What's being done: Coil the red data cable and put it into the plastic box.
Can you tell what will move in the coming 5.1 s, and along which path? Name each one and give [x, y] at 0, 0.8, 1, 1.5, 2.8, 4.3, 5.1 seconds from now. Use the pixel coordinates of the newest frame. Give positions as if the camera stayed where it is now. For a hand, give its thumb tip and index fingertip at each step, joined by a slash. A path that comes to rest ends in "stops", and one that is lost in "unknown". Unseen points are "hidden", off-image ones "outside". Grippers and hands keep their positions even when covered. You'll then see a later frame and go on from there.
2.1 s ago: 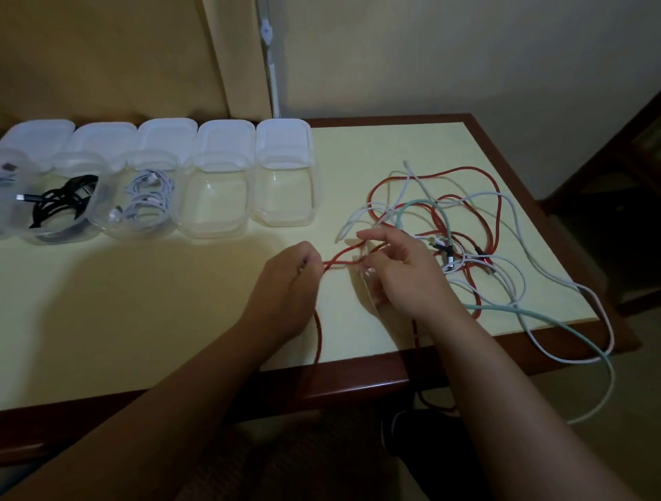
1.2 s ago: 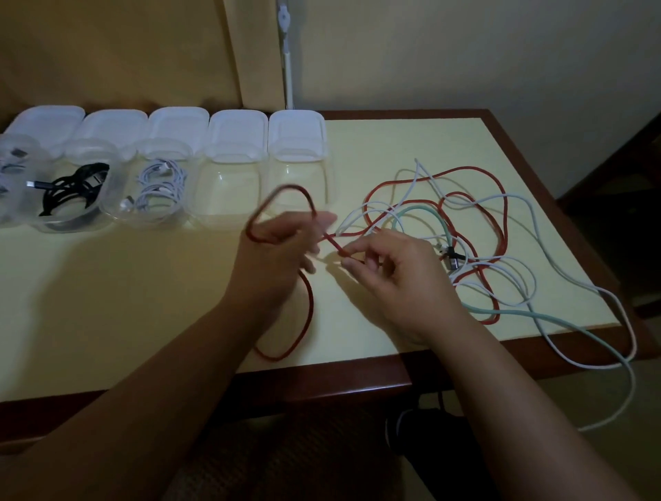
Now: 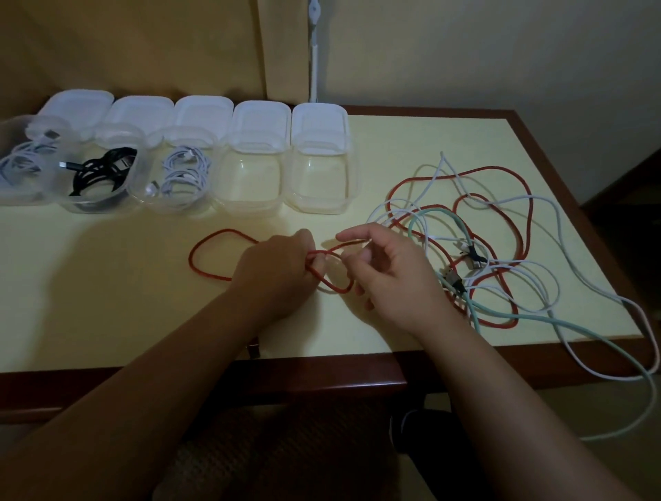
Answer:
red data cable: [336, 250] [340, 204] [336, 243] [319, 225] [329, 206] [305, 220] [283, 217]
white cable: [506, 260] [479, 242] [475, 248] [485, 252] [500, 250] [498, 251] [477, 242]
mint green cable: [480, 308] [468, 303] [466, 303] [481, 301] [513, 315] [510, 315] [486, 313]
left hand: [322, 249]/[310, 259] [302, 238]/[277, 238] [336, 258]/[334, 249] [276, 191]/[281, 203] [267, 169]/[263, 190] [300, 189]/[303, 211] [268, 177]/[241, 210]
right hand: [350, 254]/[339, 241] [356, 246]/[350, 265] [345, 264]/[344, 284] [369, 244]/[368, 258] [393, 242]/[391, 252] [398, 246]/[392, 216] [369, 251]/[373, 248]

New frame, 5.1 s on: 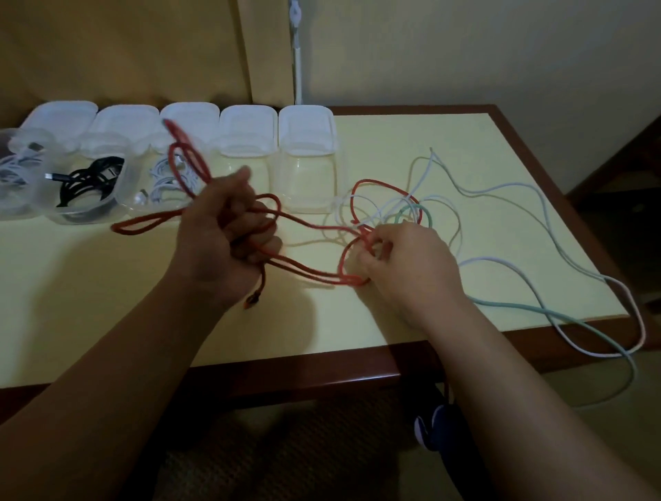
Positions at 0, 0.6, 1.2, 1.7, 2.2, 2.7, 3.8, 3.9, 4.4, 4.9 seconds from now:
red data cable: [274, 217] [276, 225] [294, 234] [287, 232] [289, 241] [209, 190] [234, 198] [211, 196] [316, 252] [319, 244]
white cable: [465, 232] [461, 225] [459, 224] [460, 228] [454, 228] [473, 223] [466, 236] [467, 239] [452, 237] [454, 237]
mint green cable: [477, 301] [463, 292] [454, 287] [456, 290] [457, 294] [489, 305] [472, 299] [474, 303] [432, 248] [434, 243]
left hand: [256, 177]/[231, 212] [269, 195]/[253, 232] [319, 232]/[310, 266] [332, 237]/[307, 257] [330, 253]/[322, 268] [194, 169]/[194, 184] [253, 174]/[243, 191] [207, 162]/[199, 179] unknown
right hand: [360, 247]/[364, 244] [345, 249]/[341, 225] [339, 248]/[340, 245] [340, 242]/[336, 234] [345, 238]/[337, 230] [377, 243]/[369, 239] [359, 252]/[357, 246] [356, 245]/[355, 239] [346, 248]/[334, 241] [336, 249]/[336, 250]

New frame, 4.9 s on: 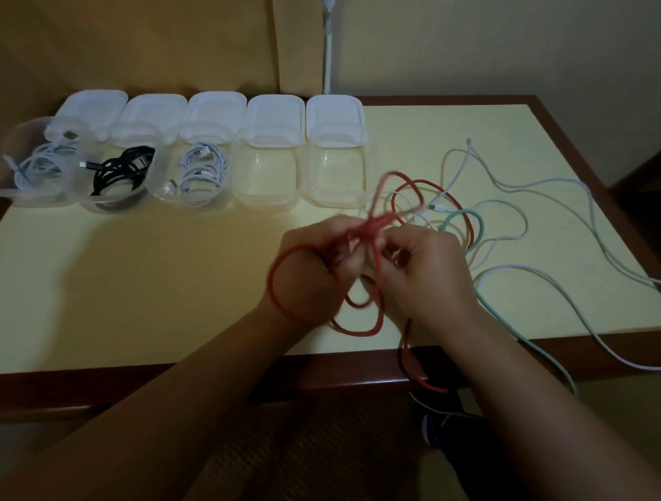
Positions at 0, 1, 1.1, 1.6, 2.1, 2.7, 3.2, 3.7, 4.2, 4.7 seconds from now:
red data cable: [351, 240] [327, 221] [331, 225] [228, 188] [265, 207] [316, 234] [249, 195] [292, 204] [323, 235] [186, 187]
white cable: [501, 238] [497, 245] [501, 245] [514, 244] [495, 245] [495, 245] [509, 242] [507, 254] [502, 255] [509, 256]
mint green cable: [477, 243] [486, 238] [486, 240] [510, 235] [489, 239] [489, 239] [525, 242] [485, 249] [486, 250] [498, 245]
right hand: [368, 245]/[368, 247] [369, 232]/[371, 215] [363, 239]/[363, 222] [407, 244]/[412, 232] [333, 275]/[330, 261] [356, 228]/[351, 235] [399, 213]/[390, 222] [355, 234]/[362, 250] [363, 224]/[352, 219] [391, 248]/[388, 239]

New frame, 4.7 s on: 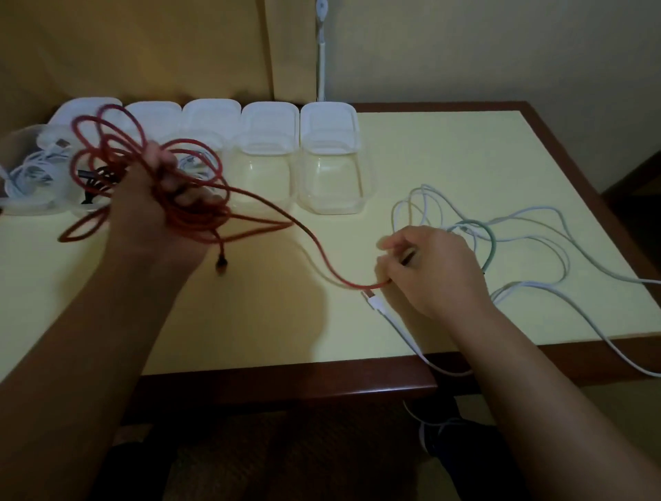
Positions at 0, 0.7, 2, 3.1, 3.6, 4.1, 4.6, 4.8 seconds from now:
red data cable: [176, 196] [257, 246] [257, 262] [305, 247] [275, 304] [289, 304] [296, 296] [293, 303]
white cable: [501, 263] [448, 275] stops
mint green cable: [490, 253] [465, 266] stops
left hand: [177, 156]/[186, 176] [294, 247]/[281, 240] [220, 263]/[231, 315] [290, 242]/[291, 275] [214, 202]/[198, 218] [313, 268]/[323, 326] [326, 275]/[322, 301] [320, 282]/[317, 318]
right hand: [384, 255]/[381, 246] [343, 372]/[352, 341] [292, 255]/[302, 271] [365, 230]/[349, 251] [271, 319]/[288, 350] [325, 259]/[312, 278] [324, 244]/[312, 269] [312, 260]/[300, 282]

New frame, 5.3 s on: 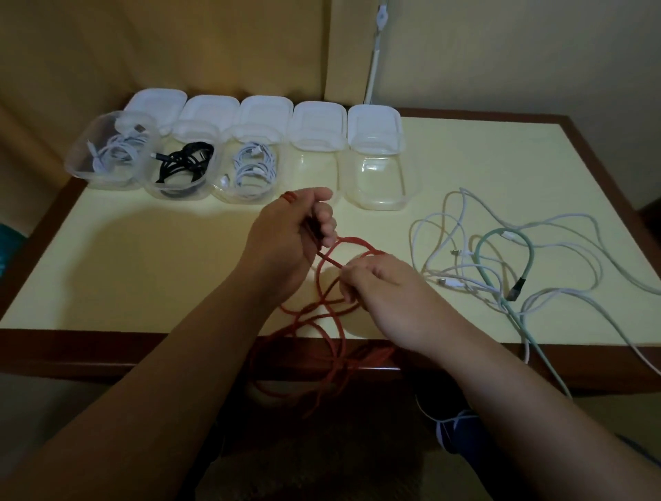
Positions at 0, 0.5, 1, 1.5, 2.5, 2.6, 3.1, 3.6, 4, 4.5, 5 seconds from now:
red data cable: [322, 294] [336, 298] [294, 241] [337, 239] [326, 241] [315, 248] [324, 270] [332, 267] [323, 253] [328, 272] [324, 256]
left hand: [309, 195]/[330, 199] [361, 224]/[345, 256] [300, 198]/[319, 217] [349, 212]/[329, 254] [343, 205]/[337, 238] [311, 198]/[310, 216] [343, 232]/[338, 283] [358, 227]/[350, 256] [340, 227]/[347, 265] [346, 219]/[342, 251] [330, 213]/[341, 256]
right hand: [347, 269]/[366, 301] [370, 212]/[366, 227] [325, 273]/[339, 307] [353, 220]/[356, 254] [341, 235]/[321, 263] [332, 256]/[336, 293] [342, 240]/[335, 274] [350, 246]/[338, 267] [351, 273]/[360, 307] [343, 260]/[337, 290] [340, 276]/[356, 311]

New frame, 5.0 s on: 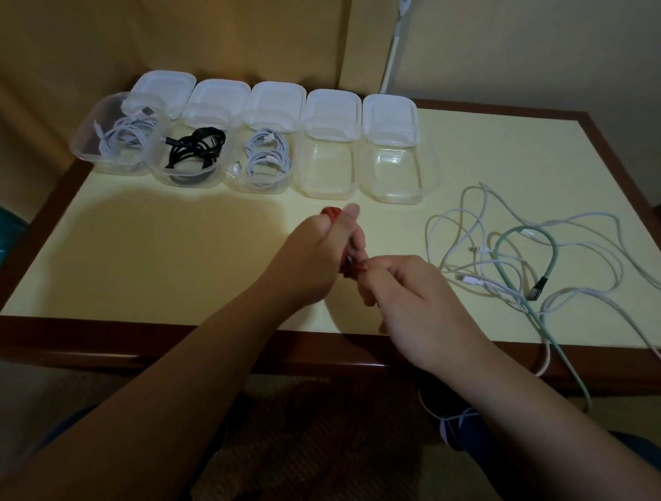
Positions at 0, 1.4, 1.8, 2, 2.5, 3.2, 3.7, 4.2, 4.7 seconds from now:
red data cable: [345, 248] [354, 275] [355, 281] [320, 247] [348, 274] [338, 244] [351, 262] [333, 256] [343, 267]
left hand: [351, 203]/[362, 249] [371, 214]/[377, 281] [358, 206]/[358, 237] [301, 196]/[324, 220] [369, 217]/[365, 278] [337, 191]/[356, 243] [366, 208]/[367, 253] [331, 197]/[351, 248] [372, 230]/[353, 281]
right hand: [364, 269]/[379, 306] [369, 228]/[380, 245] [365, 238]/[367, 279] [348, 283]/[358, 323] [370, 234]/[382, 255] [355, 259]/[362, 292] [376, 252]/[360, 270] [342, 290]/[349, 319] [372, 232]/[376, 258]

